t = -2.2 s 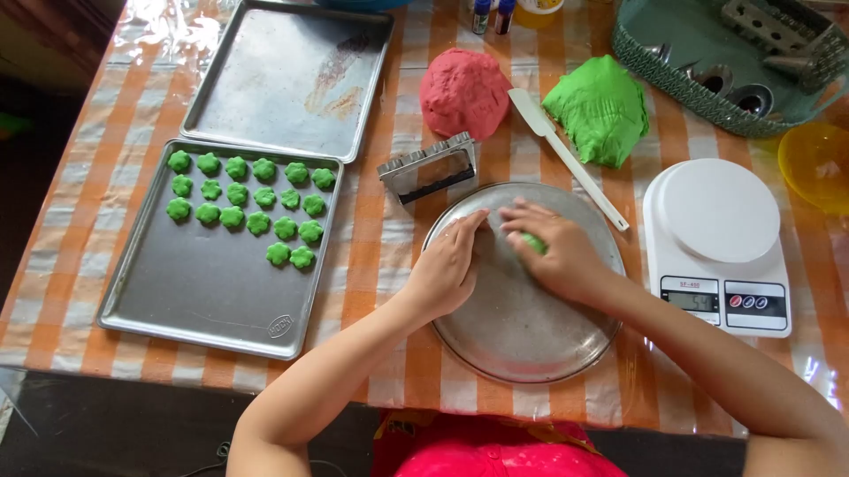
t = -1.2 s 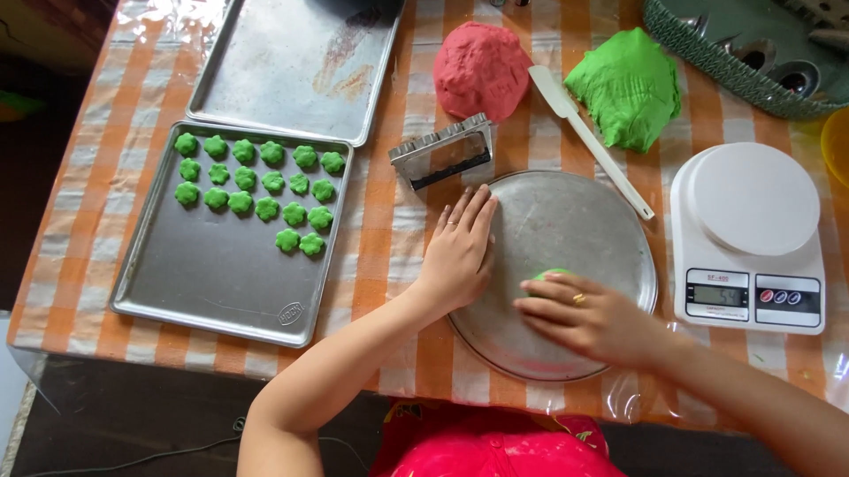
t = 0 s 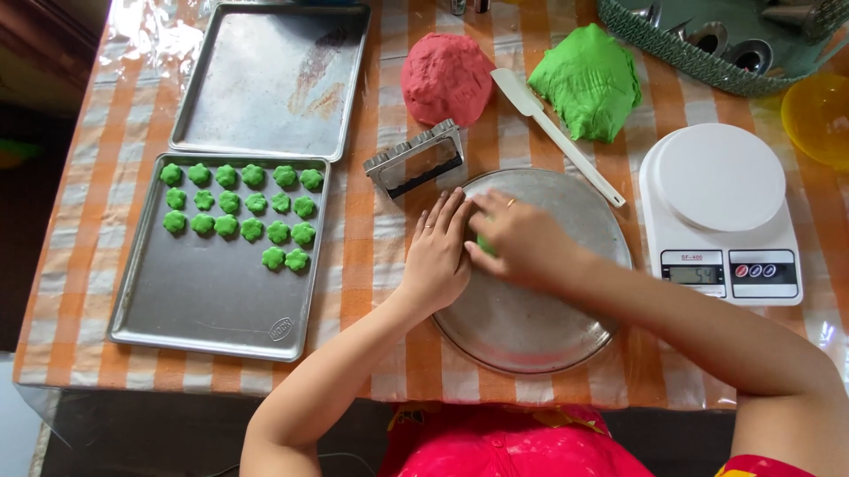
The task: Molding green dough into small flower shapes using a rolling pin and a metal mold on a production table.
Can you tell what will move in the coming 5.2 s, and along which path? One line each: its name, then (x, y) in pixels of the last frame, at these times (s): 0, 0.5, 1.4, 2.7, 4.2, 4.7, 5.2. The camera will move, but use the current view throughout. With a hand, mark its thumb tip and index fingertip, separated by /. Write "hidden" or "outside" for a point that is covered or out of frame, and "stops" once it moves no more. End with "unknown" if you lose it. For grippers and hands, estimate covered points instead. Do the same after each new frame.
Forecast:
small green dough ball: (488, 244) (531, 234) (532, 269) (547, 266) (519, 273) stops
left hand: (464, 249)/(470, 201) (469, 243)/(469, 202) (467, 246)/(472, 203) (467, 248)/(473, 206) (511, 295)/(511, 289) (517, 293)/(525, 293) (516, 291)/(523, 291)
right hand: (466, 252)/(475, 224) (532, 246)/(518, 209) (528, 278)/(521, 240) (531, 293)/(529, 237) (533, 294)/(536, 284) (533, 295)/(528, 299) (530, 297)/(523, 299)

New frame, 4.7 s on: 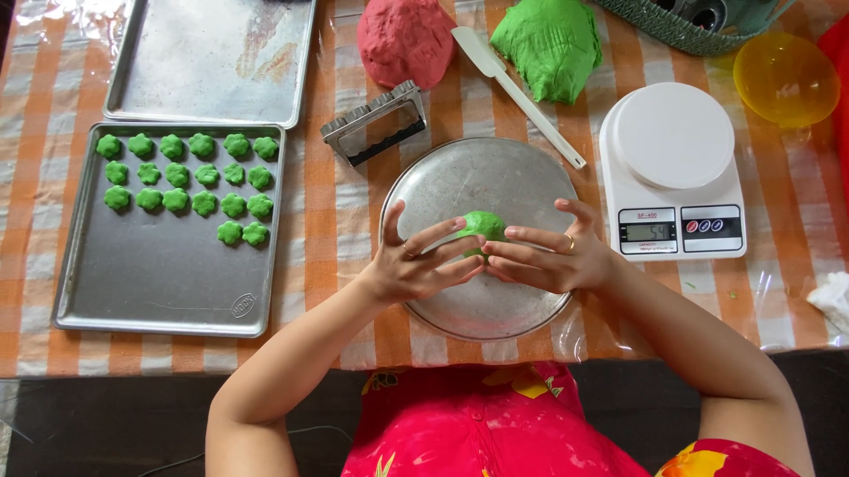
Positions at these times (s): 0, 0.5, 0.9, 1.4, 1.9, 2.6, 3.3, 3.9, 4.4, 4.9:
left hand: (480, 255)/(487, 255) (478, 253)/(485, 253) (477, 254)/(485, 251) (476, 251)/(476, 254) (475, 247)/(470, 246) (477, 249)/(471, 252) (477, 248)/(473, 251) (476, 244)/(475, 244) (479, 240)/(478, 231) (481, 241)/(478, 224)
right hand: (495, 257)/(490, 261) (493, 259)/(485, 261) (491, 264)/(488, 260) (491, 258)/(486, 257) (487, 249)/(494, 248) (482, 252)/(484, 257) (483, 251)/(487, 250) (488, 246)/(491, 244) (483, 239)/(491, 231) (482, 236)/(493, 214)

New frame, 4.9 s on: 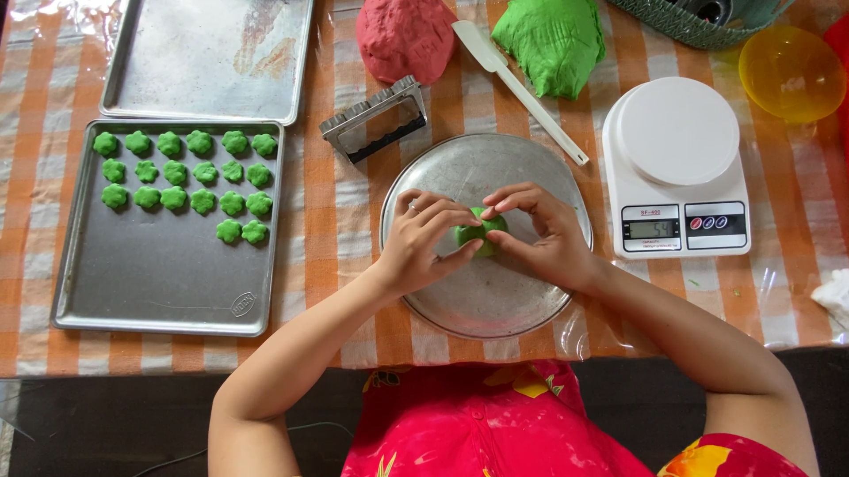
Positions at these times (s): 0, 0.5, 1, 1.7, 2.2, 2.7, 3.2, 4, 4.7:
left hand: (482, 239)/(480, 223) (460, 221)/(472, 216) (475, 241)/(472, 238) (479, 244)/(468, 246) (475, 243)/(467, 249) (479, 243)/(473, 237) (470, 233)/(468, 223) (474, 232)/(469, 233) (472, 235)/(468, 212)
right hand: (484, 234)/(494, 212) (477, 237)/(490, 212) (510, 223)/(514, 214) (494, 247)/(503, 249) (494, 245)/(502, 248) (494, 237)/(497, 217) (511, 210)/(508, 183) (498, 236)/(481, 230) (499, 238)/(483, 227)

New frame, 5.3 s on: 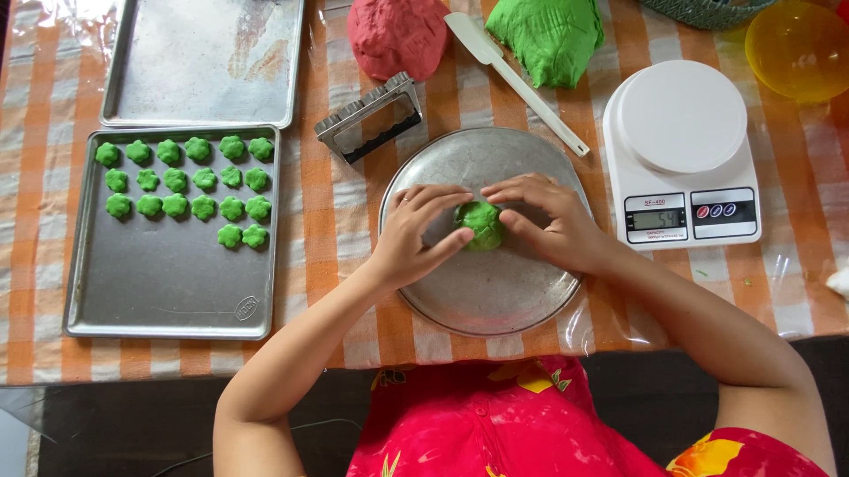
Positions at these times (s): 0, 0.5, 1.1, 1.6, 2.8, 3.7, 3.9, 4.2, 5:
small green dough ball: (480, 225) (480, 227) (481, 225) (482, 227) (474, 233) (463, 230) (463, 230) (472, 228) (478, 217)
left hand: (471, 232)/(473, 198) (479, 247)/(473, 197) (478, 245)/(473, 199) (470, 233)/(472, 198) (479, 243)/(483, 217) (422, 202)/(446, 167) (423, 207)/(446, 168) (471, 253)/(462, 197) (471, 246)/(469, 212)
right hand: (501, 213)/(486, 201) (496, 238)/(511, 237) (498, 229)/(509, 230) (504, 219)/(505, 198) (481, 228)/(487, 227) (485, 261)/(461, 227) (490, 262)/(458, 235) (488, 238)/(491, 186) (494, 284)/(478, 213)

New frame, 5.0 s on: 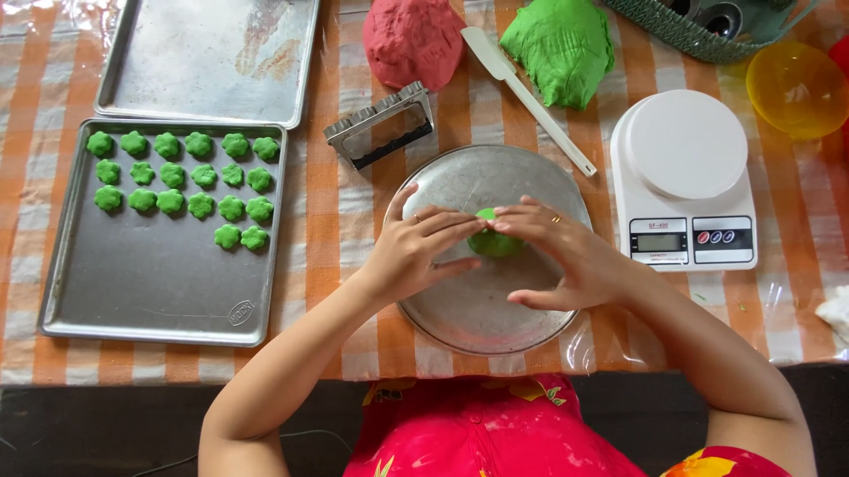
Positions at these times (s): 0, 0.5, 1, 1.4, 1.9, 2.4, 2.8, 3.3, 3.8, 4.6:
small green dough ball: (495, 232) (499, 244) (499, 277) (473, 235) (530, 231) (492, 274) (506, 223) (503, 285) (460, 240) (473, 216)
left hand: (481, 260)/(482, 226) (445, 216)/(456, 177) (424, 225)/(441, 163) (432, 232)/(444, 170) (423, 226)/(443, 169) (419, 225)/(424, 156) (421, 227)/(428, 156) (423, 226)/(433, 159) (422, 238)/(422, 157) (422, 228)/(420, 157)
right hand: (504, 300)/(494, 228) (568, 261)/(551, 197) (471, 325)/(464, 314) (441, 243)/(451, 217) (538, 226)/(518, 189) (465, 315)/(453, 299) (511, 212)/(494, 176) (502, 313)/(491, 280) (426, 262)/(441, 217) (456, 212)/(455, 176)

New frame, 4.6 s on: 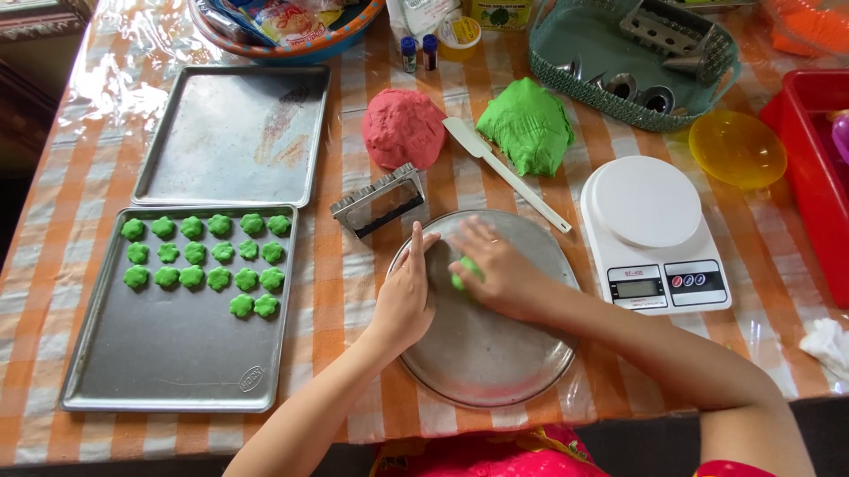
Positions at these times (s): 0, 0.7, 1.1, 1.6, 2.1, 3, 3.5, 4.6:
small green dough ball: (466, 274) (515, 285) (513, 284) (511, 281) (483, 309) (477, 313) (478, 315) (486, 301)
left hand: (420, 288)/(415, 226) (427, 288)/(430, 231) (429, 301)/(427, 230) (428, 290)/(437, 238) (431, 297)/(436, 238) (428, 299)/(441, 240) stops
right hand: (450, 272)/(448, 240) (531, 286)/(514, 251) (442, 347)/(435, 313) (524, 279)/(505, 246) (469, 338)/(449, 328) (480, 350)/(451, 290) (461, 339)/(450, 293) (472, 322)/(462, 293)

